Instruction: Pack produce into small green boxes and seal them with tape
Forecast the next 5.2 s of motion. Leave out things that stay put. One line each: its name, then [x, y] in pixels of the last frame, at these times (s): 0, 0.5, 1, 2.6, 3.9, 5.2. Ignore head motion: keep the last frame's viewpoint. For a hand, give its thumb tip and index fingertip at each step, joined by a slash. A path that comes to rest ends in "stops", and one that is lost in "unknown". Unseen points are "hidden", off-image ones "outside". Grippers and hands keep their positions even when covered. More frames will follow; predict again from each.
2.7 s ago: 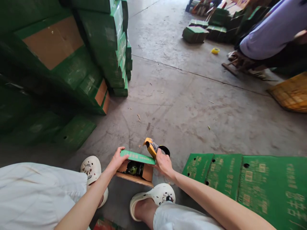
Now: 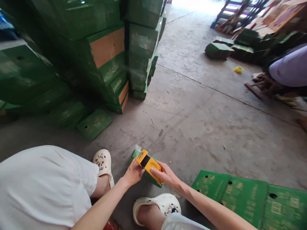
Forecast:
yellow tape dispenser: [150, 165] [150, 166] [148, 165] [145, 164] [144, 168] [160, 178]
left hand: [144, 170]/[148, 161] [127, 150]/[129, 142] [128, 150]/[127, 150] [130, 157]/[132, 150] [136, 163]/[139, 155] [138, 178]/[143, 160]
right hand: [151, 169]/[151, 170] [150, 168]/[149, 168] [147, 168]/[151, 171] [144, 165]/[148, 169] [142, 167]/[153, 175] [157, 179]/[166, 182]

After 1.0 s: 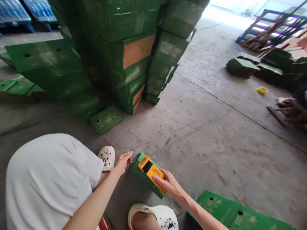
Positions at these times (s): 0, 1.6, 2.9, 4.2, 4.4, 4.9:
yellow tape dispenser: [153, 173] [151, 171] [151, 176] [164, 190] [162, 186] [162, 186]
small green produce box: [145, 174] [145, 174] [145, 172] [153, 178] [153, 178] [150, 177]
left hand: [134, 153]/[133, 153] [134, 160]/[136, 153] [140, 168]/[144, 160] [139, 184]/[147, 167] [139, 184]/[148, 165] [136, 169]/[141, 146]
right hand: [152, 176]/[155, 179] [151, 173]/[153, 177] [149, 175]/[159, 185] [162, 190]/[170, 195] [160, 185]/[168, 191] [158, 185]/[169, 193]

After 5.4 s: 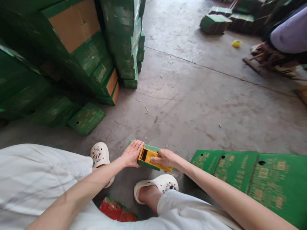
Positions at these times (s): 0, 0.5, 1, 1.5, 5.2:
yellow tape dispenser: [153, 159] [174, 167] [169, 164] [172, 167] hidden
left hand: [141, 167]/[145, 143] [140, 163]/[145, 144] [140, 164]/[146, 145] [152, 168]/[156, 148] [147, 160]/[149, 149]
right hand: [150, 160]/[159, 163] [170, 166]/[180, 170] [164, 163]/[171, 164] [169, 166]/[178, 169] unknown

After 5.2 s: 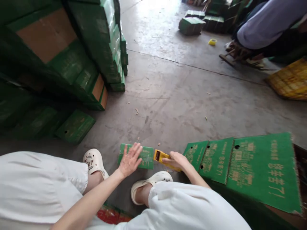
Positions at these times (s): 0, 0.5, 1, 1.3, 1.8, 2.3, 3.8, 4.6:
yellow tape dispenser: hidden [153, 149] [147, 152] [141, 149] [136, 154] [146, 169] hidden [132, 153]
small green produce box: [137, 157] [137, 156] [134, 154] [125, 151] [126, 152] [126, 152] [126, 152] [126, 143]
left hand: [139, 159]/[140, 148] [123, 150]/[119, 147] [129, 163]/[133, 144] [129, 148]/[124, 138] [127, 143]/[129, 144] [118, 134]/[118, 137] [119, 141]/[123, 135] [124, 151]/[120, 134]

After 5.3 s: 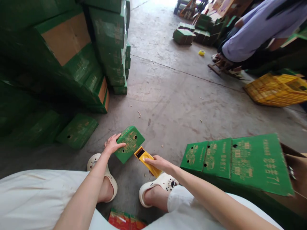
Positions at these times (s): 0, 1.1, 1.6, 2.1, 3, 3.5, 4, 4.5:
yellow tape dispenser: [148, 162] [120, 129] [118, 128] [145, 163] [125, 138] [138, 160] [132, 155] [132, 158]
small green produce box: [128, 144] [117, 128] [119, 125] [125, 141] [121, 134] [122, 136] stops
left hand: [123, 142]/[119, 134] [112, 130]/[109, 120] [114, 134]/[107, 120] [122, 151]/[120, 133] [121, 144]/[112, 126] [122, 145]/[115, 127] [121, 147]/[116, 127] [124, 146]/[119, 129]
right hand: [142, 159]/[147, 164] [116, 127]/[119, 133] [117, 129]/[121, 133] [142, 159]/[145, 166] [120, 134]/[123, 140] [136, 156]/[139, 161] [129, 151]/[131, 158] [131, 150]/[130, 157]

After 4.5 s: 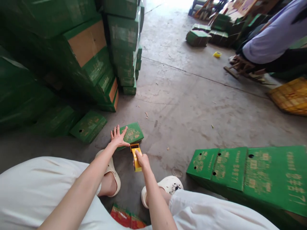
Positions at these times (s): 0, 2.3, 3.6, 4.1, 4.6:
yellow tape dispenser: [137, 157] [118, 123] hidden hidden [219, 145]
small green produce box: [129, 135] [76, 119] hidden hidden hidden
small green produce box: [279, 181] [279, 181] hidden [194, 179] [151, 156]
left hand: [129, 145]/[126, 128] [75, 126]/[60, 125] unknown
right hand: [136, 150]/[135, 156] [119, 129]/[122, 131] unknown

